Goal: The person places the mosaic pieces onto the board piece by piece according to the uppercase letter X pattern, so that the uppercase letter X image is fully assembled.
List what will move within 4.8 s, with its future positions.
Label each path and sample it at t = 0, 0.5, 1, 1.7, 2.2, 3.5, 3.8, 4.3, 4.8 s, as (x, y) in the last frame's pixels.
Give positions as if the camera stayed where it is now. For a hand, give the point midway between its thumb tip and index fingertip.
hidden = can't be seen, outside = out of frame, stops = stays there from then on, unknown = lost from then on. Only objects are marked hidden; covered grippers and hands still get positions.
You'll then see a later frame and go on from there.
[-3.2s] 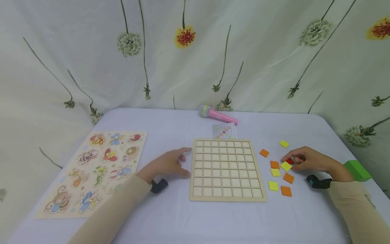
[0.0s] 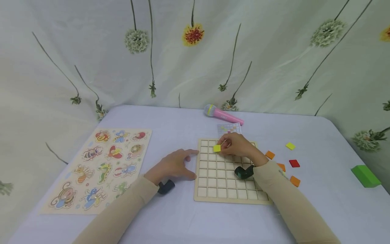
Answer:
orange square mosaic tile: (282, 167) (282, 167) (282, 167) (282, 167) (282, 167) (282, 167) (282, 167) (280, 166) (277, 155)
right hand: (211, 149) (207, 150) (206, 150) (222, 146) (244, 146) (272, 166) (273, 166) (273, 167) (269, 155)

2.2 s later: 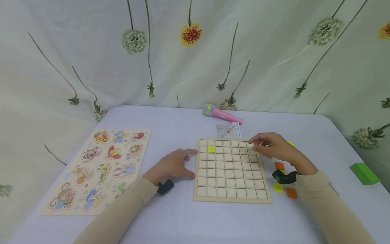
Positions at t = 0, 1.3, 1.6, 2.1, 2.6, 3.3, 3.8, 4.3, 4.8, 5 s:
orange square mosaic tile: (280, 166) (280, 166) (280, 166) (279, 164) (275, 154) (265, 146) (254, 146) (247, 149) stops
right hand: (242, 145) (271, 164) (272, 164) (272, 166) (268, 154) (259, 147) (247, 146) (239, 149) stops

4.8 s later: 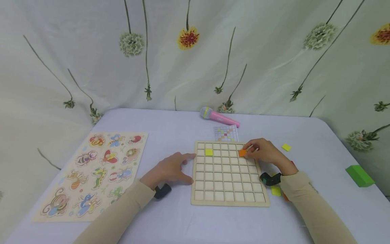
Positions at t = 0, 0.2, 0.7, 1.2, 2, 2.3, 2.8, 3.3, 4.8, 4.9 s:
yellow square mosaic tile: (278, 177) (278, 177) (278, 177) (278, 177) (278, 177) (278, 177) (278, 177) (278, 177) (269, 163) (268, 161)
right hand: (236, 153) (235, 153) (235, 154) (235, 153) (237, 152) (248, 147) (266, 153) (271, 173) (264, 164) (263, 163)

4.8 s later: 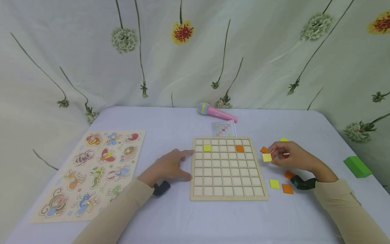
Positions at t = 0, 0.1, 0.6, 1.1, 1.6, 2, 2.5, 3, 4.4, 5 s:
yellow square mosaic tile: (267, 157) (266, 156) (259, 152) (243, 148) (230, 151) (222, 155) (216, 155) stops
right hand: (261, 159) (260, 157) (252, 152) (237, 150) (223, 152) (215, 155) (210, 155) (210, 155) (253, 143) (258, 148)

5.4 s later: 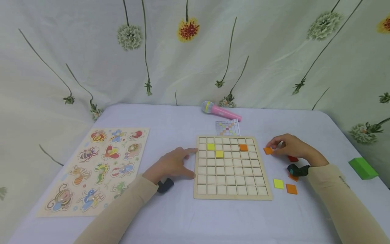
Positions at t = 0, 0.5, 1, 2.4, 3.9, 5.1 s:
orange square mosaic tile: (268, 150) (266, 149) (259, 148) (237, 154) stops
right hand: (261, 150) (259, 151) (252, 150) (231, 154) (276, 150) (288, 160)

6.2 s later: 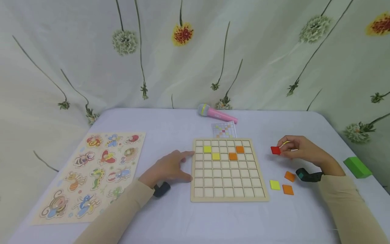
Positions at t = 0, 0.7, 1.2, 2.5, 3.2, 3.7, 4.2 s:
red square mosaic tile: (275, 150) (252, 152) (238, 159) (225, 164) stops
right hand: (271, 151) (248, 153) (234, 160) (221, 164) (237, 157) (256, 160) (275, 159)

